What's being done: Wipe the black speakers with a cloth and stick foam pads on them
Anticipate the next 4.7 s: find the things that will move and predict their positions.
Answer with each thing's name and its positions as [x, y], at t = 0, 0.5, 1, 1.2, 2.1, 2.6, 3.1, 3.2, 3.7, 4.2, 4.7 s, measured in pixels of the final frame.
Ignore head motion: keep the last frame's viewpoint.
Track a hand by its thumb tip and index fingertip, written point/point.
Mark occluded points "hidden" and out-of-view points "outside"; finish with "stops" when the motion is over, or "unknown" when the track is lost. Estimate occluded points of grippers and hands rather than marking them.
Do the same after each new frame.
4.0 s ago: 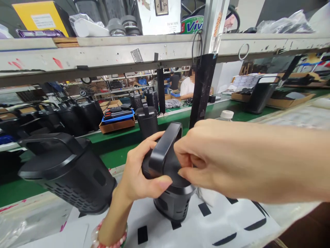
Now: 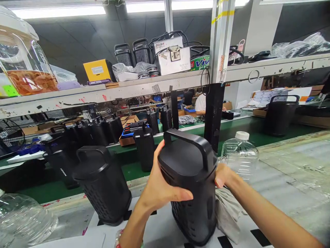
black speaker with handle: [190, 186] [192, 171] [193, 170] [192, 168] [197, 172] [197, 170] [196, 168] [197, 171] [180, 165] [196, 180] [190, 177]
left hand: [194, 194]/[164, 138] [205, 185]/[171, 144] [198, 186]/[186, 159] [199, 185]/[186, 159] [202, 188]/[190, 162] [203, 187]/[191, 162] [203, 186]/[190, 161] [203, 186]/[190, 161] [187, 174]/[165, 150] [193, 210]/[177, 156] [192, 203]/[175, 155]

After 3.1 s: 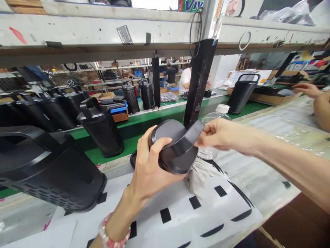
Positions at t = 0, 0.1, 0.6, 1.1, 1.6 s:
black speaker with handle: [175, 147] [175, 150] [157, 145] [174, 160] [168, 156]
left hand: [180, 163]/[169, 139] [180, 164]/[169, 139] [164, 155]/[137, 129] [169, 187]/[152, 135] [168, 181]/[150, 134]
right hand: [192, 150]/[212, 150] [191, 151]/[212, 150] [198, 136]/[208, 147] unknown

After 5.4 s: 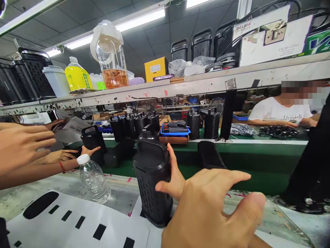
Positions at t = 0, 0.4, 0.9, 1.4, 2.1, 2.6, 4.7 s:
black speaker with handle: hidden [177, 161] [255, 191] [278, 174] [270, 164] [270, 170] [255, 165]
left hand: [264, 196]/[256, 173] [222, 170]/[220, 156] [216, 153]/[218, 147] [213, 159]/[228, 165] [217, 155]/[193, 139] [192, 156]/[178, 132] [182, 145]/[184, 132]

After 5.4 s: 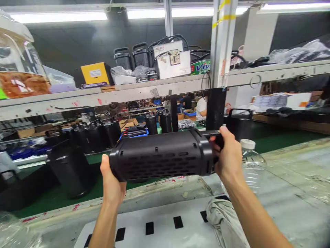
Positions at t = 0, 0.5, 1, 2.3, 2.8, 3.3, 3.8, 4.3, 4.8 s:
black speaker with handle: [162, 156] [169, 162] [165, 156] [178, 154] [171, 176] [162, 155] [151, 157] [160, 165] [150, 157]
left hand: [104, 153]/[122, 146] [117, 152]/[126, 151] [106, 152]/[118, 150] [136, 177]/[121, 139] [194, 209]/[136, 148] [118, 154]/[122, 146] [108, 154]/[114, 152] [110, 156]/[116, 156] [105, 156]/[110, 153]
right hand: [220, 126]/[215, 137] [239, 145]/[232, 162] [217, 137]/[208, 140] [212, 129]/[213, 140] unknown

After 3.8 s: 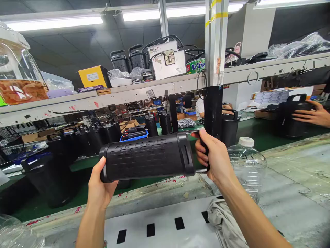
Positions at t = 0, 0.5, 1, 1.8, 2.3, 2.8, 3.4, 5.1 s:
black speaker with handle: [147, 158] [155, 166] [146, 158] [147, 192] [139, 187] [148, 195] [152, 191] [172, 210]
white wiping cloth: [223, 220] [223, 220] [223, 220] [223, 220] [165, 195] [187, 190] [200, 194] [193, 181]
left hand: [105, 157]/[111, 154] [107, 159]/[113, 159] [102, 159]/[107, 155] [123, 170]/[123, 173] [121, 170]/[121, 175] [121, 175]/[125, 162] [123, 171]/[128, 158] [184, 186]/[165, 154]
right hand: [199, 127]/[195, 140] [234, 147]/[218, 163] [203, 134]/[190, 133] [217, 237]/[206, 202] [174, 206]/[167, 185] [183, 178]/[189, 192] [190, 200]/[190, 198] [189, 158]/[184, 151]

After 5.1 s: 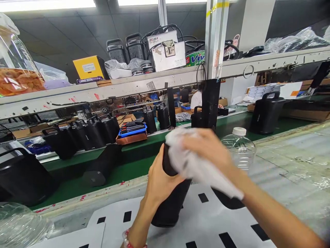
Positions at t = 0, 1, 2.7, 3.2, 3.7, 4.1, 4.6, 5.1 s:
black speaker with handle: [173, 189] [174, 148] [156, 154] [163, 158] [142, 158] [145, 140] [146, 144] hidden
black speaker with handle: [197, 119] [197, 119] [197, 119] [197, 119] [197, 119] [197, 119] [180, 136] [183, 125]
white wiping cloth: [193, 162] [208, 188] stops
right hand: [189, 144]/[184, 138] [182, 169]/[167, 141] [187, 134]/[187, 138] [192, 130]/[187, 137] [183, 129]/[183, 143] [148, 143]/[153, 146] [172, 118]/[171, 116] [207, 79]/[211, 80]

